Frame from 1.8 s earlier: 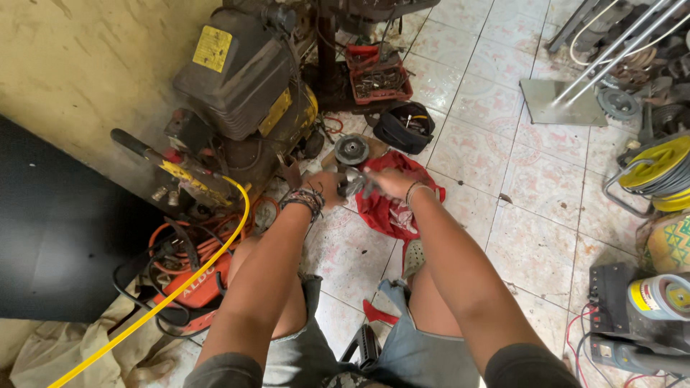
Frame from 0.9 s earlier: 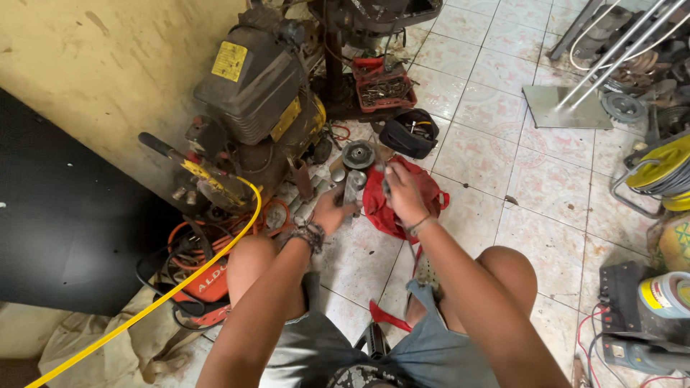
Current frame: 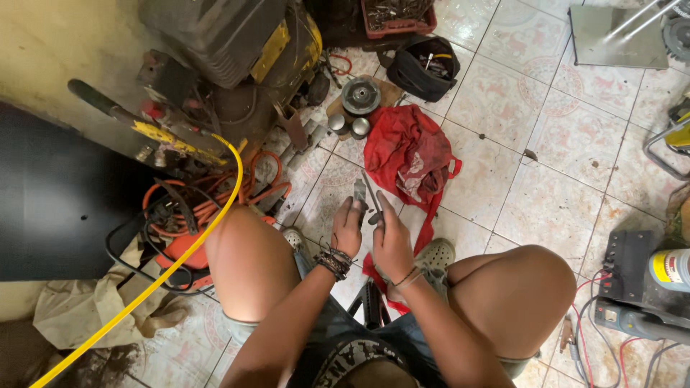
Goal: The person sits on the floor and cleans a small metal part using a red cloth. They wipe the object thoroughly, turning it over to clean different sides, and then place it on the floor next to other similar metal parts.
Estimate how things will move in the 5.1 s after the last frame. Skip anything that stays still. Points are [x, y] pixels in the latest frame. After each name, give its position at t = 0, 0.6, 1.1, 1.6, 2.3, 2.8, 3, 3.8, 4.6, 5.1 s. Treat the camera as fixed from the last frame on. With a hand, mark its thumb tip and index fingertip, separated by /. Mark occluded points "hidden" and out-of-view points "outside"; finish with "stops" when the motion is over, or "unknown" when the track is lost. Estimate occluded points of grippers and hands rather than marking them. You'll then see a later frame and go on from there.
small grey metal part: [359, 197] [352, 215] [348, 206] [348, 207] [346, 201] [357, 207] [350, 202] [355, 205] [353, 206] [345, 204]
thin metal file with dark handle: [373, 198] [358, 219] [361, 214] [357, 217] [360, 219] [363, 215] [361, 215] [361, 214] [357, 212] [357, 220]
left hand: [360, 207]/[361, 200] [350, 216]/[349, 212] [346, 202]/[340, 200] [345, 207]/[339, 205] [350, 215]/[347, 205] [354, 216]/[360, 222] [354, 215]/[351, 209] [353, 216]/[354, 211] [354, 219]/[350, 209] [346, 215]/[343, 207]
right hand: [382, 219]/[380, 186] [370, 241]/[361, 213] [373, 238]/[365, 211] [370, 241]/[358, 212] [377, 245]/[361, 219] [378, 241]/[365, 216] [380, 243]/[364, 218] [380, 241]/[363, 217] [377, 241]/[360, 216] [377, 249]/[359, 223]

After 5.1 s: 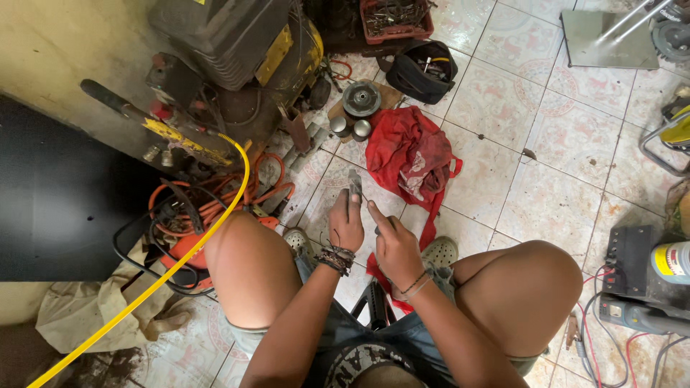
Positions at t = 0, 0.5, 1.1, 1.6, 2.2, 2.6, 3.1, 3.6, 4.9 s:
left hand: [355, 197]/[352, 190] [363, 203]/[363, 198] [358, 201]/[355, 190] [361, 200]/[354, 189] [360, 196]/[356, 194] [358, 198]/[357, 193] [358, 197]/[357, 197] [361, 200]/[365, 203] [357, 198]/[355, 195]

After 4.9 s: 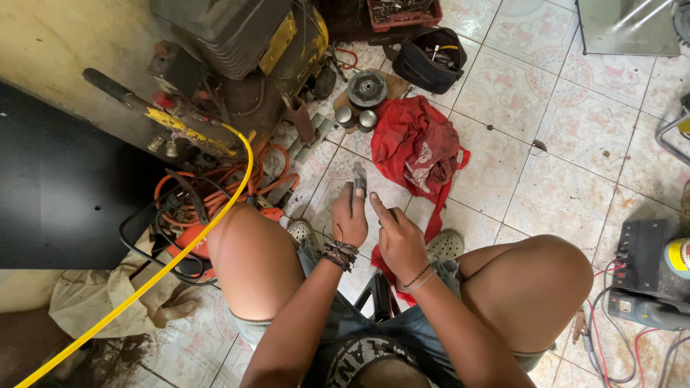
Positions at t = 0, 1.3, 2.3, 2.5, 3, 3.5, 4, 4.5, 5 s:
small grey metal part: [359, 180] [360, 181] [365, 184] [366, 184] [367, 188] [362, 183] [365, 185] [360, 181] [370, 188]
left hand: [362, 192]/[360, 189] [356, 191]/[363, 193] [363, 193]/[359, 186] [368, 199]/[363, 189] [366, 199]/[366, 195] [365, 198]/[362, 188] [360, 192]/[367, 195] [358, 191]/[360, 188] [366, 197]/[372, 205]

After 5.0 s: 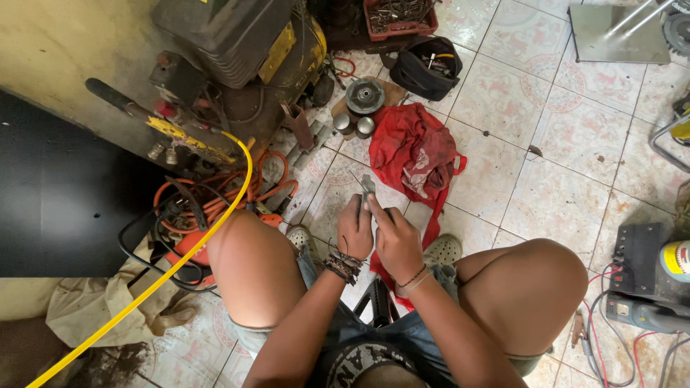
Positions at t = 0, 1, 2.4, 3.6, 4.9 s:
small grey metal part: [368, 192] [361, 188] [364, 189] [355, 184] [366, 190]

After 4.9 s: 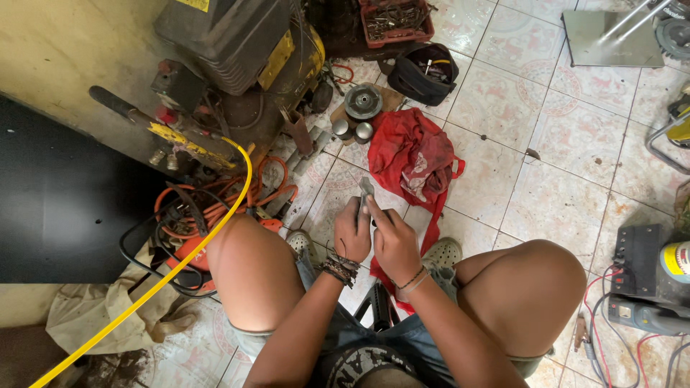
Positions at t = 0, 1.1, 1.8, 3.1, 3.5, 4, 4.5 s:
small grey metal part: [365, 194] [364, 195] [364, 194] [354, 192] [332, 186] [341, 188] [352, 194]
thin metal file with dark handle: [365, 194] [367, 198] [367, 196] [363, 205] [357, 209] [368, 199] [377, 192]
left hand: [360, 203]/[367, 215] [361, 206]/[366, 214] [358, 204]/[367, 213] [350, 202]/[357, 207] [330, 196]/[332, 191] [339, 195]/[346, 191] [363, 210]/[359, 203]
right hand: [384, 222]/[368, 198] [385, 227]/[368, 202] [384, 224]/[367, 199] [384, 231]/[365, 207] [381, 234]/[360, 211] [388, 228]/[371, 203] [394, 223]/[381, 198]

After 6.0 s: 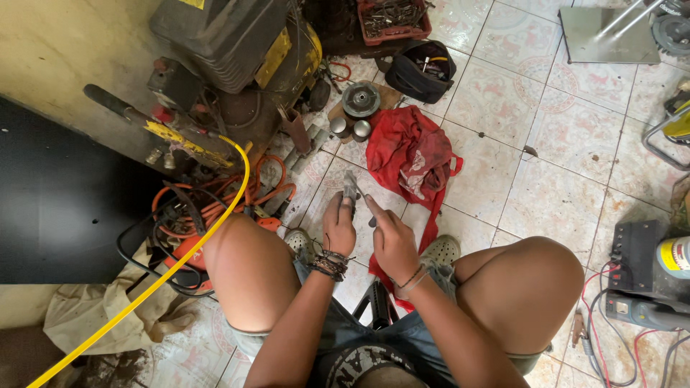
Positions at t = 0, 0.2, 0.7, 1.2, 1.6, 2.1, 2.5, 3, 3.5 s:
small grey metal part: [349, 189] [345, 187] [350, 186] [358, 178] [366, 149] [369, 152] [365, 155] [369, 162] [364, 155]
thin metal file with dark handle: [364, 196] [361, 199] [362, 197] [369, 188] [372, 152] [378, 164] [375, 168] stops
left hand: [344, 197]/[351, 194] [343, 197]/[348, 195] [344, 196]/[352, 195] [354, 189]/[361, 189] [368, 160]/[367, 165] [362, 161]/[371, 168] [362, 165]/[367, 169] [364, 170]/[370, 179] [359, 167]/[366, 173]
right hand: [382, 223]/[367, 198] [380, 226]/[362, 201] [383, 224]/[363, 198] [387, 218]/[370, 192] [389, 181]/[372, 156] [395, 192]/[380, 166] [393, 195]/[377, 172] stops

